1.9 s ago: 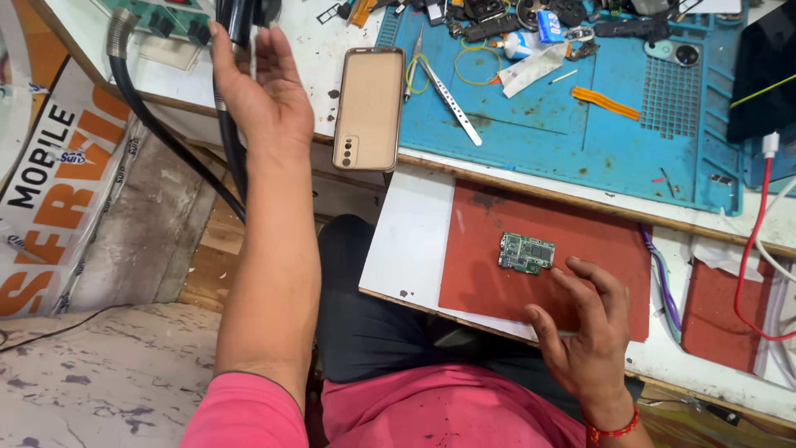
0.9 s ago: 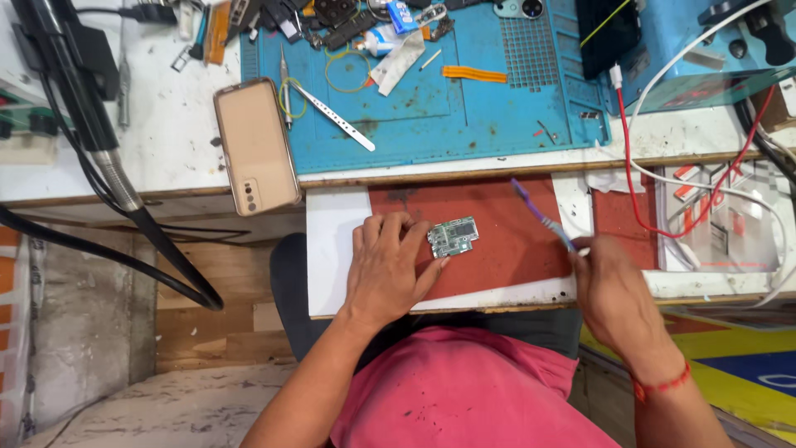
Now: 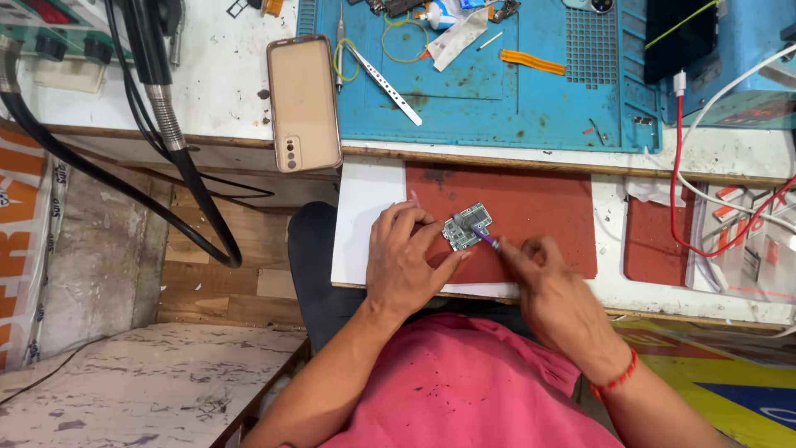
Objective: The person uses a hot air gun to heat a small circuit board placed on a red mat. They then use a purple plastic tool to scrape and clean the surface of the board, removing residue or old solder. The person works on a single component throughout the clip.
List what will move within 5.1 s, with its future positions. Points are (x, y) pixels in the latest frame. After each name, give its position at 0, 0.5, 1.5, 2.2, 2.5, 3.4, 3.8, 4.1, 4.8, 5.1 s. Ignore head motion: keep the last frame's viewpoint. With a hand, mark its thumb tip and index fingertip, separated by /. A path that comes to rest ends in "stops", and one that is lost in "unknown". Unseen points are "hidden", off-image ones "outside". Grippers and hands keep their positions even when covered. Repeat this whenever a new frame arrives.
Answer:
small green circuit board: (468, 227) (464, 230) (469, 228) (468, 228) (467, 227) (465, 237) (463, 228) (462, 231) (428, 253) (428, 253)
purple toothbrush: (493, 243) (469, 233) (499, 241) (497, 253) (478, 251) (474, 251) (462, 244) (480, 248) (530, 289) (537, 307)
left hand: (465, 257)/(444, 226) (463, 261)/(441, 233) (465, 259)/(443, 231) (465, 258)/(441, 223) (461, 250)/(443, 223) (449, 262)/(436, 226) (452, 252)/(433, 220) (453, 254)/(431, 217) (372, 259)/(322, 230) (356, 271)/(363, 270)
right hand: (523, 275)/(504, 237) (529, 280)/(489, 236) (526, 282)/(499, 243) (533, 284)/(501, 245) (538, 273)/(494, 235) (523, 265)/(480, 235) (508, 284)/(475, 244) (509, 299)/(485, 247) (525, 320)/(547, 289) (551, 318)/(561, 309)

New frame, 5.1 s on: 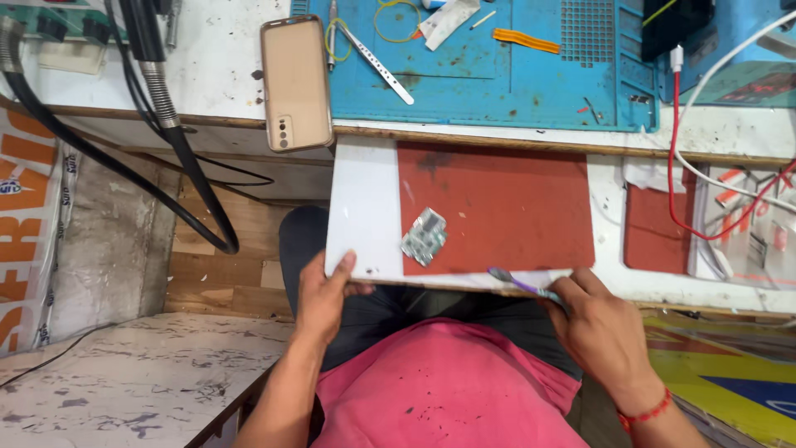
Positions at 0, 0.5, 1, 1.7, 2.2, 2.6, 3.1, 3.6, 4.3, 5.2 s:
small green circuit board: (424, 236) (418, 251) (451, 220) (460, 213) (463, 218) (458, 221) (456, 214) stops
purple toothbrush: (527, 287) (548, 243) (497, 222) (481, 210) (496, 214) (472, 227) (461, 232) (462, 236) (470, 218) (475, 217)
left hand: (351, 254)/(358, 254) (425, 292)/(397, 247) (447, 249)/(433, 213) (454, 242)/(440, 211) (456, 246)/(438, 217) (453, 251)/(434, 225) (451, 246)/(432, 220) (451, 244)/(429, 214) stops
right hand: (544, 300)/(554, 292) (555, 278)/(553, 239) (513, 259)/(502, 227) (508, 266)/(485, 224) (525, 264)/(502, 225) (498, 264)/(476, 229) (503, 265)/(475, 234) (499, 269)/(468, 230) (502, 258)/(471, 217) (509, 259)/(477, 216)

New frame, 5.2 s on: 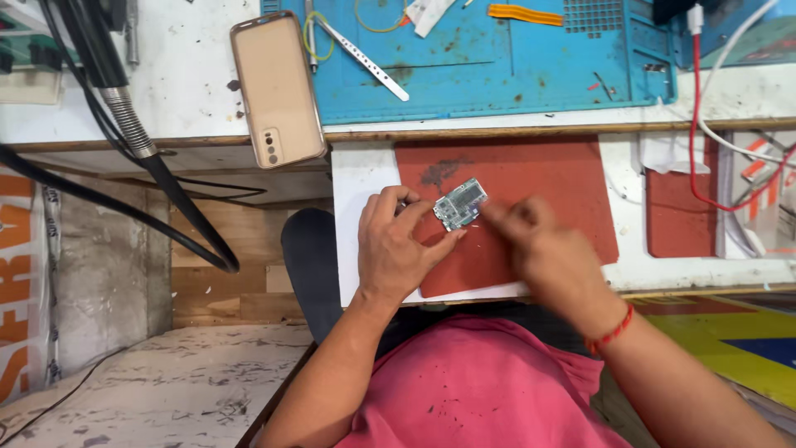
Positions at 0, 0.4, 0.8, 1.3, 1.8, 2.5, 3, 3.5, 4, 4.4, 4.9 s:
purple toothbrush: (479, 205) (461, 225) (460, 231) (485, 197) (473, 220) (462, 225) (479, 224) (486, 196) (475, 233) (483, 201) (479, 221)
right hand: (519, 247)/(481, 204) (515, 249)/(477, 211) (514, 253)/(474, 220) (527, 249)/(488, 212) (520, 238)/(485, 202) (514, 246)/(476, 211) (520, 253)/(481, 214) (523, 249)/(489, 210) (520, 265)/(482, 223) (523, 256)/(487, 214) (525, 247)/(490, 202)

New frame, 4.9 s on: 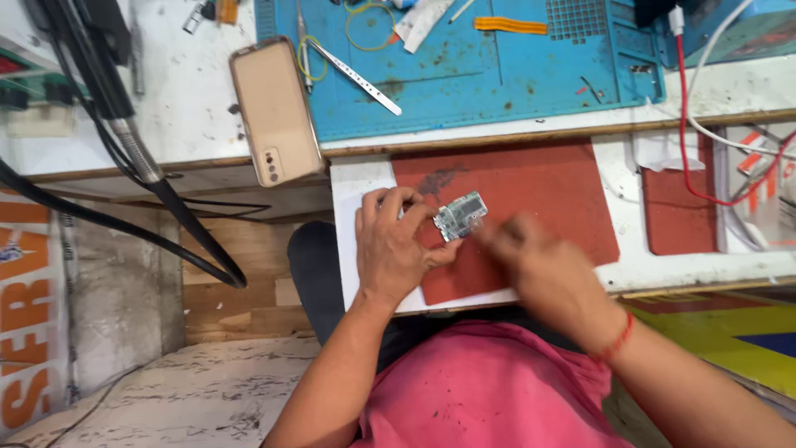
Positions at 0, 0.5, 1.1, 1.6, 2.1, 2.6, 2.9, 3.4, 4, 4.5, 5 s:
purple toothbrush: (475, 228) (461, 227) (465, 229) (463, 230) (440, 214) (476, 217) (458, 220) (475, 192) (456, 239) (460, 227) (471, 232)
right hand: (522, 250)/(485, 208) (515, 261)/(476, 216) (523, 256)/(481, 220) (519, 266)/(473, 228) (504, 257)/(463, 219) (514, 243)/(479, 200) (512, 250)/(474, 210) (517, 247)/(479, 202) (512, 265)/(467, 229) (513, 252)/(469, 217) (518, 267)/(471, 230)

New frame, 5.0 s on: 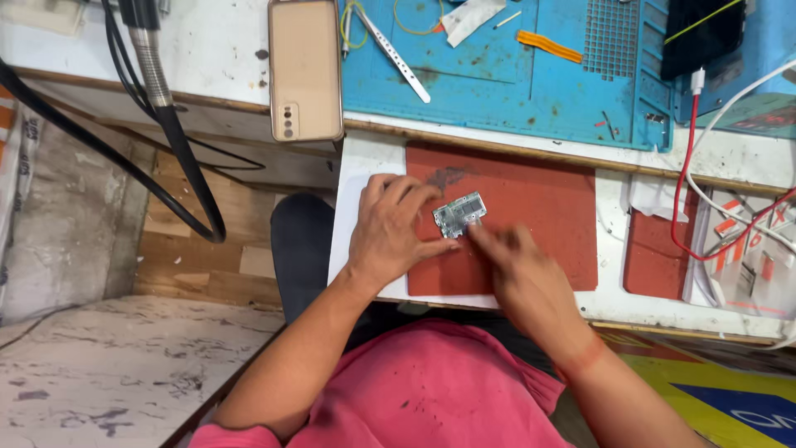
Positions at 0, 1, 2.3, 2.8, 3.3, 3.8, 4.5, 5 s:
small green circuit board: (459, 214) (459, 214) (445, 211) (444, 213) (442, 218) (438, 220) (446, 213) (451, 209)
purple toothbrush: (468, 225) (478, 198) (451, 207) (448, 224) (462, 218) (456, 207) (459, 213) (450, 218)
left hand: (451, 244)/(435, 193) (450, 243)/(437, 208) (436, 243)/(418, 215) (434, 242)/(423, 204) (430, 239)/(419, 204) (427, 238)/(414, 209) (440, 243)/(421, 200) (436, 240)/(415, 191)
right hand: (503, 267)/(468, 224) (515, 250)/(487, 207) (489, 252)/(462, 210) (492, 260)/(460, 216) (493, 255)/(467, 213) (494, 249)/(466, 211) (506, 253)/(468, 218) (501, 260)/(464, 227)

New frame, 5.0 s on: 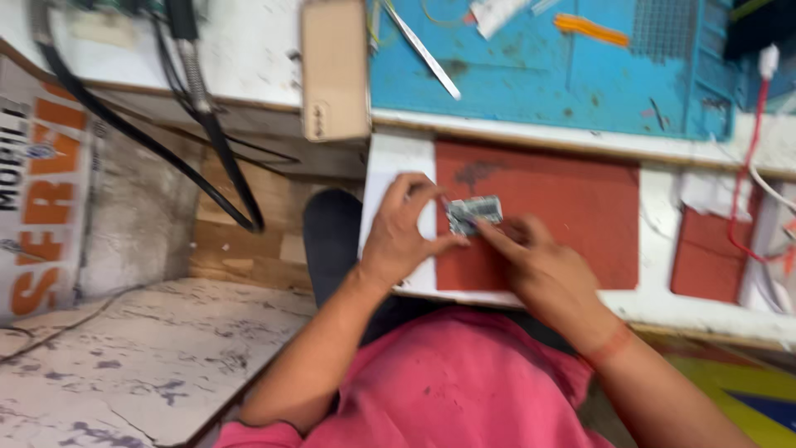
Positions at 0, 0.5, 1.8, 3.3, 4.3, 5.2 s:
purple toothbrush: (473, 223) (467, 231) (484, 213) (502, 206) (473, 231) (484, 210)
left hand: (458, 245)/(438, 196) (456, 240)/(444, 197) (455, 240)/(449, 193) (466, 247)/(450, 211) stops
right hand: (525, 268)/(487, 233) (512, 254)/(479, 215) (516, 264)/(486, 224) (525, 260)/(504, 219) (519, 265)/(490, 219) (522, 245)/(502, 201)

